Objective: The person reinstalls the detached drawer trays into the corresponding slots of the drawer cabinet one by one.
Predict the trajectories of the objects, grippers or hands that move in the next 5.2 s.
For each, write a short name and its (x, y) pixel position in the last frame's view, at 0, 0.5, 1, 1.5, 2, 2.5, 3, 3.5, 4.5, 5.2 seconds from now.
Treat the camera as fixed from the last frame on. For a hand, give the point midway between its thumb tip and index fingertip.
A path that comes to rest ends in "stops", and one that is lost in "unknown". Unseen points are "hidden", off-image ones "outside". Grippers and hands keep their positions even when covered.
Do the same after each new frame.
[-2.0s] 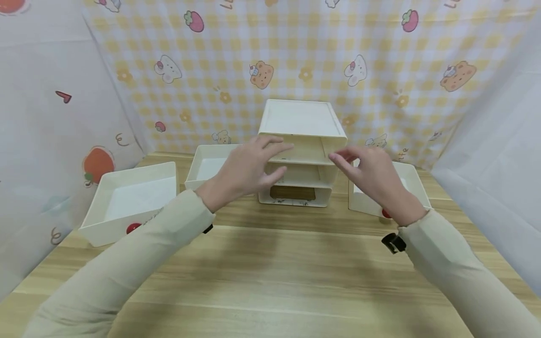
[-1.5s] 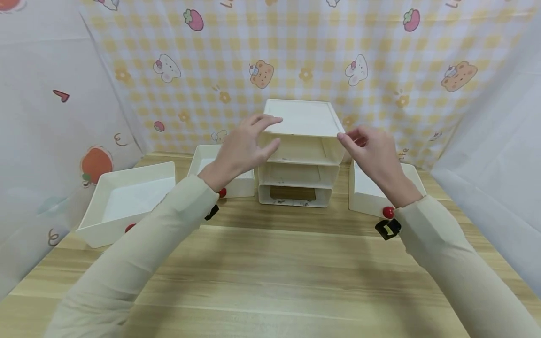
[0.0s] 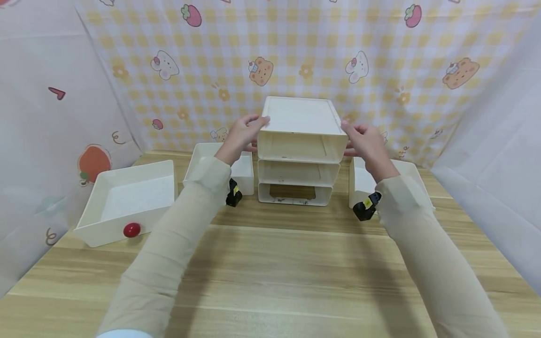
cream three-slot drawer cabinet: (301, 148) (301, 148) (300, 148) (301, 148) (301, 148) (302, 149) (303, 152) (303, 155) (305, 160) (305, 162)
left hand: (260, 115) (264, 117) (263, 118) (266, 119) (266, 120) (266, 120) (266, 123) (267, 125) (267, 130) (266, 131)
right hand: (341, 126) (340, 128) (336, 126) (336, 128) (338, 128) (339, 129) (342, 133) (346, 136) (350, 142) (351, 142)

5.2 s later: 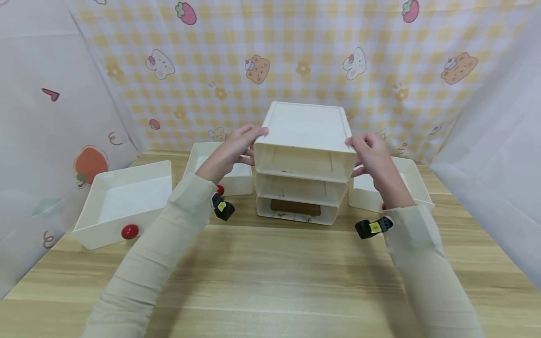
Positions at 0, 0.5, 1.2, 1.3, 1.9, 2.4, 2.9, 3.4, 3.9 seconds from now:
left hand: (263, 130) (262, 128) (236, 135) (228, 137) (181, 149) (133, 159) (107, 174) (85, 188) (79, 204)

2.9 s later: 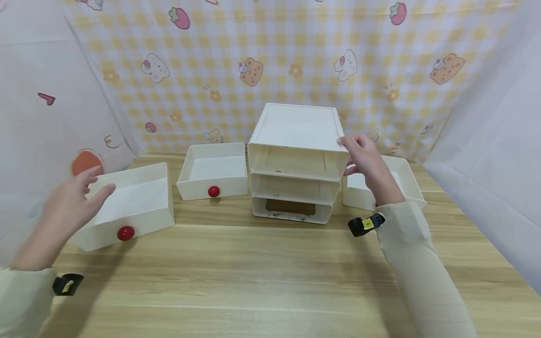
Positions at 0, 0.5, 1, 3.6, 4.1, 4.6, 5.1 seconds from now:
cream drawer tray with red knob: (125, 204) (125, 204) (125, 204) hidden hidden hidden (184, 236)
left hand: (102, 175) (80, 190) (75, 206) unknown

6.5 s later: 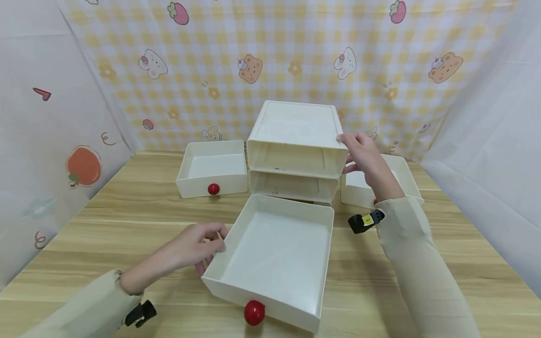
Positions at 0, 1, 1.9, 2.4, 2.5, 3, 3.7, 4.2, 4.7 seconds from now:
cream drawer tray with red knob: (276, 259) (279, 255) (282, 248) (286, 241) (286, 239) (287, 231) (287, 224) (288, 219) (289, 215)
left hand: (222, 248) (229, 248) (233, 244) (238, 239) (239, 238) (241, 229) (243, 220) (246, 214) (246, 210)

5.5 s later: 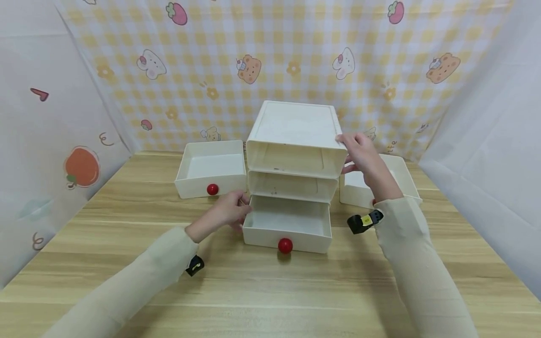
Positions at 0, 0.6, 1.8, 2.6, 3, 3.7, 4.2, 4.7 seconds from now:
left hand: (247, 208) (270, 218) (284, 232) (285, 226) (285, 220) (285, 212) (286, 206) (287, 203)

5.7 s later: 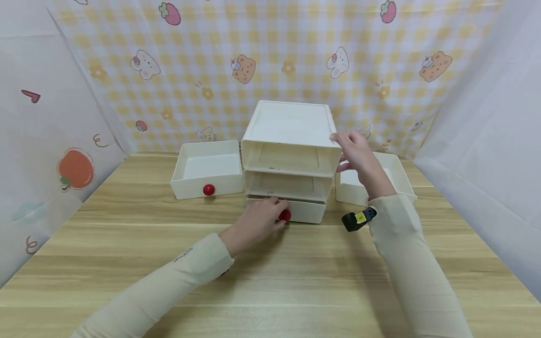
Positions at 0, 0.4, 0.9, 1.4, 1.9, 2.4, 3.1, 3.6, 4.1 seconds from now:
left hand: (283, 217) (284, 217) (284, 216) (283, 213) (283, 213) (283, 213) (267, 211) (221, 194) (182, 167)

